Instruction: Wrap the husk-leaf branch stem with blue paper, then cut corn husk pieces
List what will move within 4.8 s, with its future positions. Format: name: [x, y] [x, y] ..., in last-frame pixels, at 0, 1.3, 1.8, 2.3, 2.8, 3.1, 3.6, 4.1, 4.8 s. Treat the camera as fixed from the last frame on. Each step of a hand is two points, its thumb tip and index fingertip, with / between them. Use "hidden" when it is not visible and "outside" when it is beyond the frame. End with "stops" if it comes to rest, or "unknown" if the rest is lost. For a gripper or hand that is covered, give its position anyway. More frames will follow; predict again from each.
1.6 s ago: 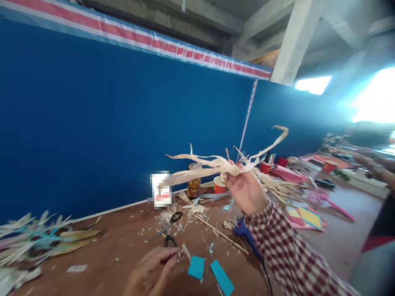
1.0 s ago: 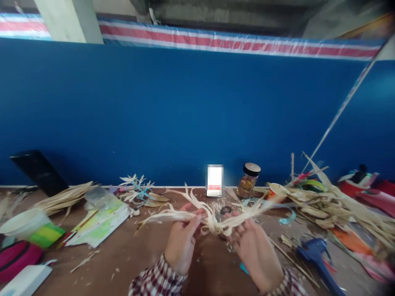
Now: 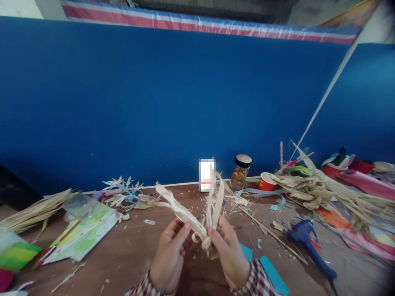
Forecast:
bunch of dried corn husk strips: [206, 233] [206, 224] [201, 219] [212, 229] [206, 232] [208, 237] [205, 235] [214, 237] [206, 242]
right hand: [208, 225]/[205, 219] [205, 221]/[201, 219] [204, 223]/[199, 225] [215, 217]/[208, 224] [200, 230]/[199, 231] [207, 227]/[205, 230] [198, 229]/[197, 224] [210, 226]/[210, 228] [203, 232]/[198, 236]

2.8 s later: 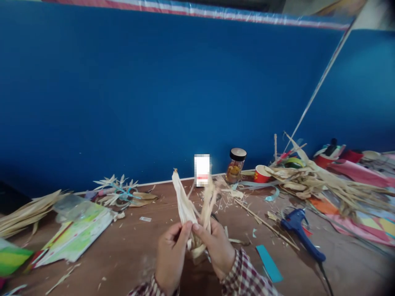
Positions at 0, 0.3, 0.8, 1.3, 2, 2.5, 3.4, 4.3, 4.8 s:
bunch of dried corn husk strips: [201, 226] [203, 231] [199, 229] [209, 230] [201, 235] [204, 236] [210, 240] [214, 244] [198, 241]
left hand: [191, 225]/[194, 224] [186, 224]/[188, 225] [190, 226]/[190, 227] [187, 229]/[187, 231] [190, 226]/[190, 222] [185, 223]/[182, 223] [165, 211]/[164, 215] [177, 231]/[177, 229] [169, 241]/[167, 226]
right hand: [194, 225]/[194, 226] [201, 221]/[200, 224] [193, 224]/[192, 219] [204, 220]/[205, 222] [197, 227]/[193, 230] [202, 222]/[199, 226] [208, 224]/[208, 231] [209, 222]/[207, 220] [206, 218]/[213, 194]

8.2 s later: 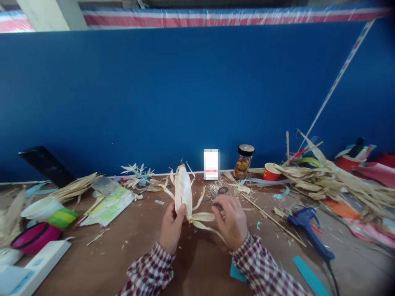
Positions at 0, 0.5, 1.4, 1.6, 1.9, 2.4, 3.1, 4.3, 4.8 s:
bunch of dried corn husk strips: [187, 207] [212, 202] [206, 218] [214, 216] [217, 215] [212, 220] [198, 220] [217, 207] [215, 220]
left hand: [184, 205]/[184, 200] [201, 221]/[203, 208] [199, 218]/[201, 215] [193, 215]/[193, 213] [191, 214]/[192, 214] [186, 211]/[190, 219] [182, 210]/[186, 218] [185, 198]/[189, 204] unknown
right hand: [216, 208]/[214, 204] [210, 211]/[207, 202] [206, 218]/[201, 212] [210, 211]/[207, 216] [216, 210]/[209, 219] [212, 211]/[210, 229] [196, 231]/[195, 228] [205, 210]/[206, 209] [215, 220]/[210, 239]

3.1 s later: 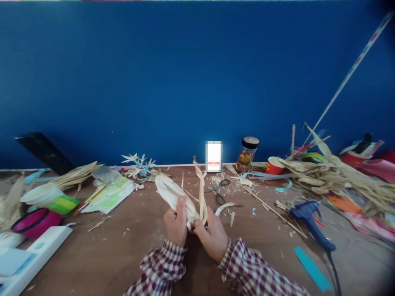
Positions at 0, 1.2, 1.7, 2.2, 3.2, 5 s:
bunch of dried corn husk strips: [201, 210] [219, 195] [218, 205] [206, 206] [230, 240] [305, 171]
broad corn husk leaf: hidden hidden hidden [172, 180] [170, 184] [180, 203]
left hand: [184, 199]/[188, 207] [188, 188]/[191, 194] unknown
right hand: [198, 220]/[198, 217] [209, 199]/[210, 199] [219, 208]/[213, 228] [186, 209]/[188, 206] [223, 235]/[222, 251] [303, 162]/[303, 159]

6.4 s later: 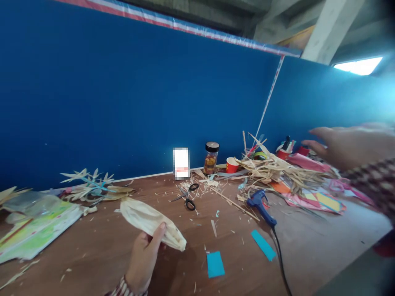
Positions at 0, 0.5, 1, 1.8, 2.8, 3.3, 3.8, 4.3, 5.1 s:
broad corn husk leaf: [152, 223] [156, 218] [162, 218] [155, 227] [145, 219] [162, 214] [131, 216] [123, 224] [135, 228]
black-handled scissors: [188, 196] [188, 196] [188, 196] [188, 196] [187, 192] [183, 208] [182, 213] [167, 238] [166, 233]
left hand: [167, 225]/[167, 228] [164, 220]/[163, 216] [173, 230]/[177, 227] [167, 227]/[167, 229] [154, 213]/[156, 203] [172, 211]/[176, 211] [146, 209]/[143, 209] [140, 211]/[139, 209] [151, 216]/[152, 216]
right hand: [301, 136]/[307, 134] [169, 219]/[166, 222] [174, 223]/[172, 230] [173, 222]/[173, 233] [188, 195]/[183, 195] [185, 210]/[183, 211] [178, 220]/[178, 206] [161, 248]/[162, 239] [158, 246]/[161, 237]

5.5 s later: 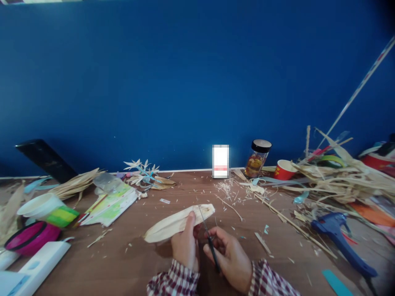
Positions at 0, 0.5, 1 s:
right hand: [202, 250]/[205, 242] [203, 247]/[206, 243] [207, 241]/[209, 236]

